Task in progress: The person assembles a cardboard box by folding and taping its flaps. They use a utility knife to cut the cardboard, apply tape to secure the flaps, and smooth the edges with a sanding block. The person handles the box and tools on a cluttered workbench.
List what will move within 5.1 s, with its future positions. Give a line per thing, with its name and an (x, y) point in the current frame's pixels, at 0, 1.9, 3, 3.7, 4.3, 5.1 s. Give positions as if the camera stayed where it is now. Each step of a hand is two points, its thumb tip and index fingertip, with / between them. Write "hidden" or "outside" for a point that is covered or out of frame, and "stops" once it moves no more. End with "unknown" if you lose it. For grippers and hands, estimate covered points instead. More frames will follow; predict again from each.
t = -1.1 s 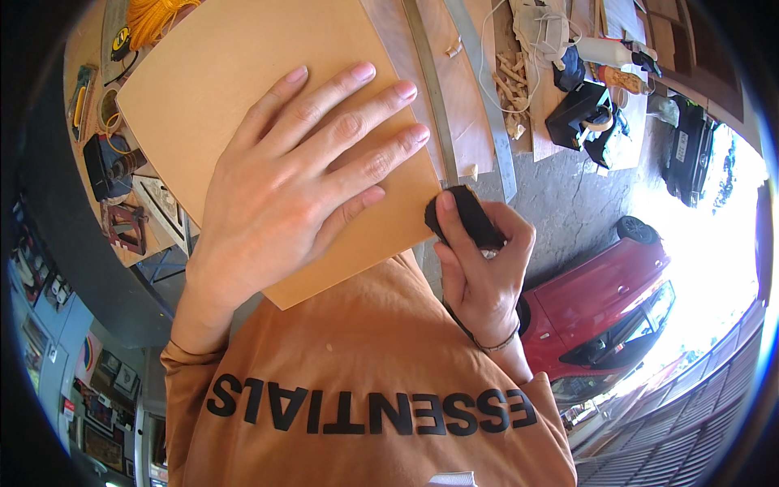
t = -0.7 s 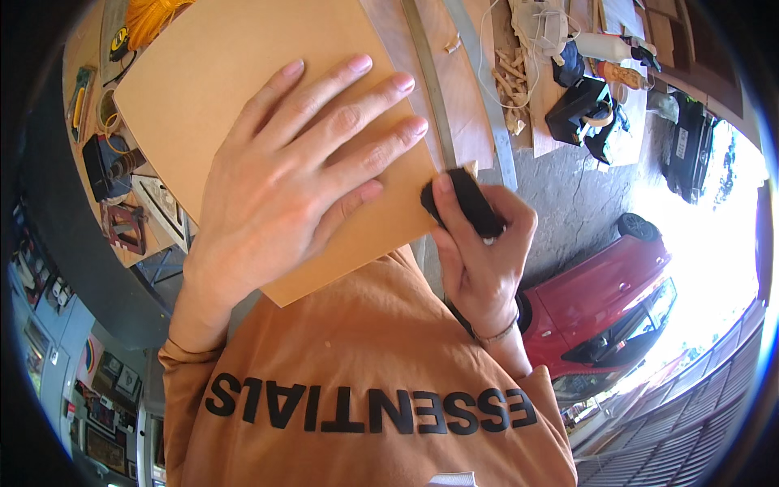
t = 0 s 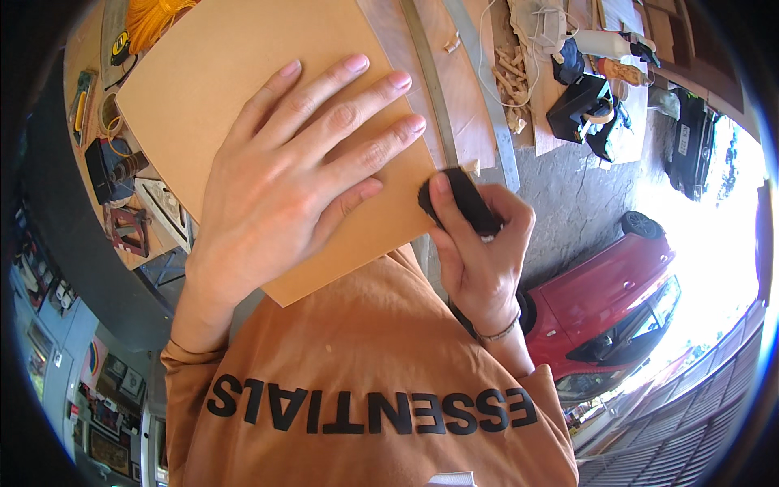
black folded sandpaper: (460, 202) (450, 184) (523, 221) (513, 220) (466, 336) (513, 257)
right hand: (428, 227)/(435, 184) (426, 231)/(432, 185) (497, 255)/(508, 210) (538, 223)/(510, 193) (483, 375)/(423, 321) (541, 292)/(506, 236)

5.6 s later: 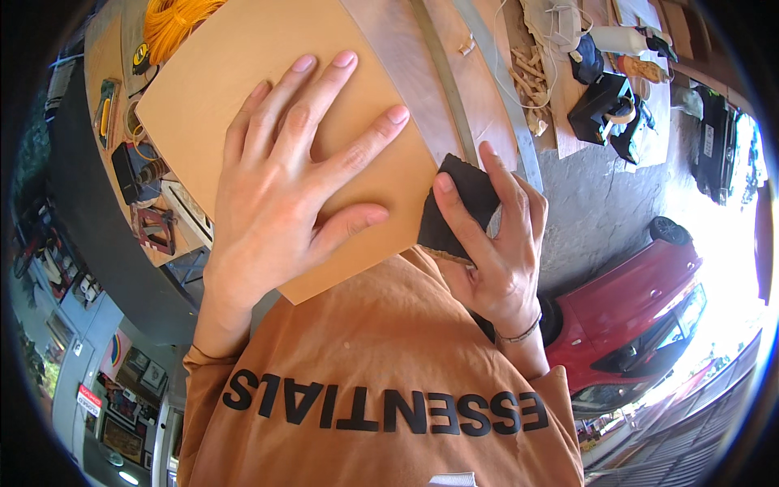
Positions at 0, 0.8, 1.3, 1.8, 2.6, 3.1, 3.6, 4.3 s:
black folded sandpaper: (460, 209) (472, 216) (475, 213) (469, 197) (471, 197) (476, 218) (464, 187) (474, 212)
right hand: (446, 246)/(437, 179) (444, 241)/(441, 192) (444, 235)/(447, 189) (444, 236)/(444, 190) (446, 232)/(448, 186) (445, 238)/(445, 188) (442, 229)/(441, 181) (443, 230)/(446, 183)

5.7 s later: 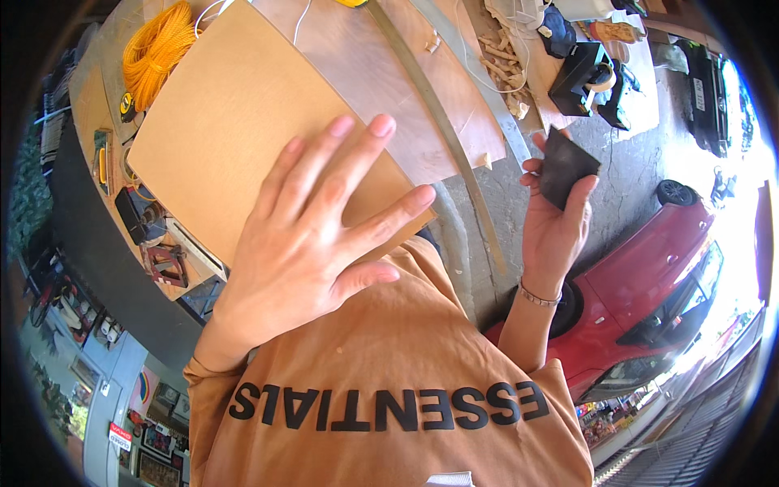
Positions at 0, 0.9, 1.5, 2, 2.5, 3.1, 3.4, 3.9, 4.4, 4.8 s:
black folded sandpaper: (565, 168) (490, 184) (436, 195) (446, 209) (447, 216) (444, 211) (446, 208) (446, 209) (442, 199) (445, 208)
left hand: (405, 278)/(415, 195) (373, 226)/(361, 137) (381, 228)/(381, 146) stops
right hand: (600, 178)/(554, 136) (462, 225)/(467, 184) (440, 230)/(421, 188) (433, 236)/(421, 190) (432, 233)/(419, 188) (424, 239)/(412, 192) (423, 233)/(418, 183) (428, 236)/(415, 188) (429, 235)/(418, 190) (427, 228)/(418, 183)

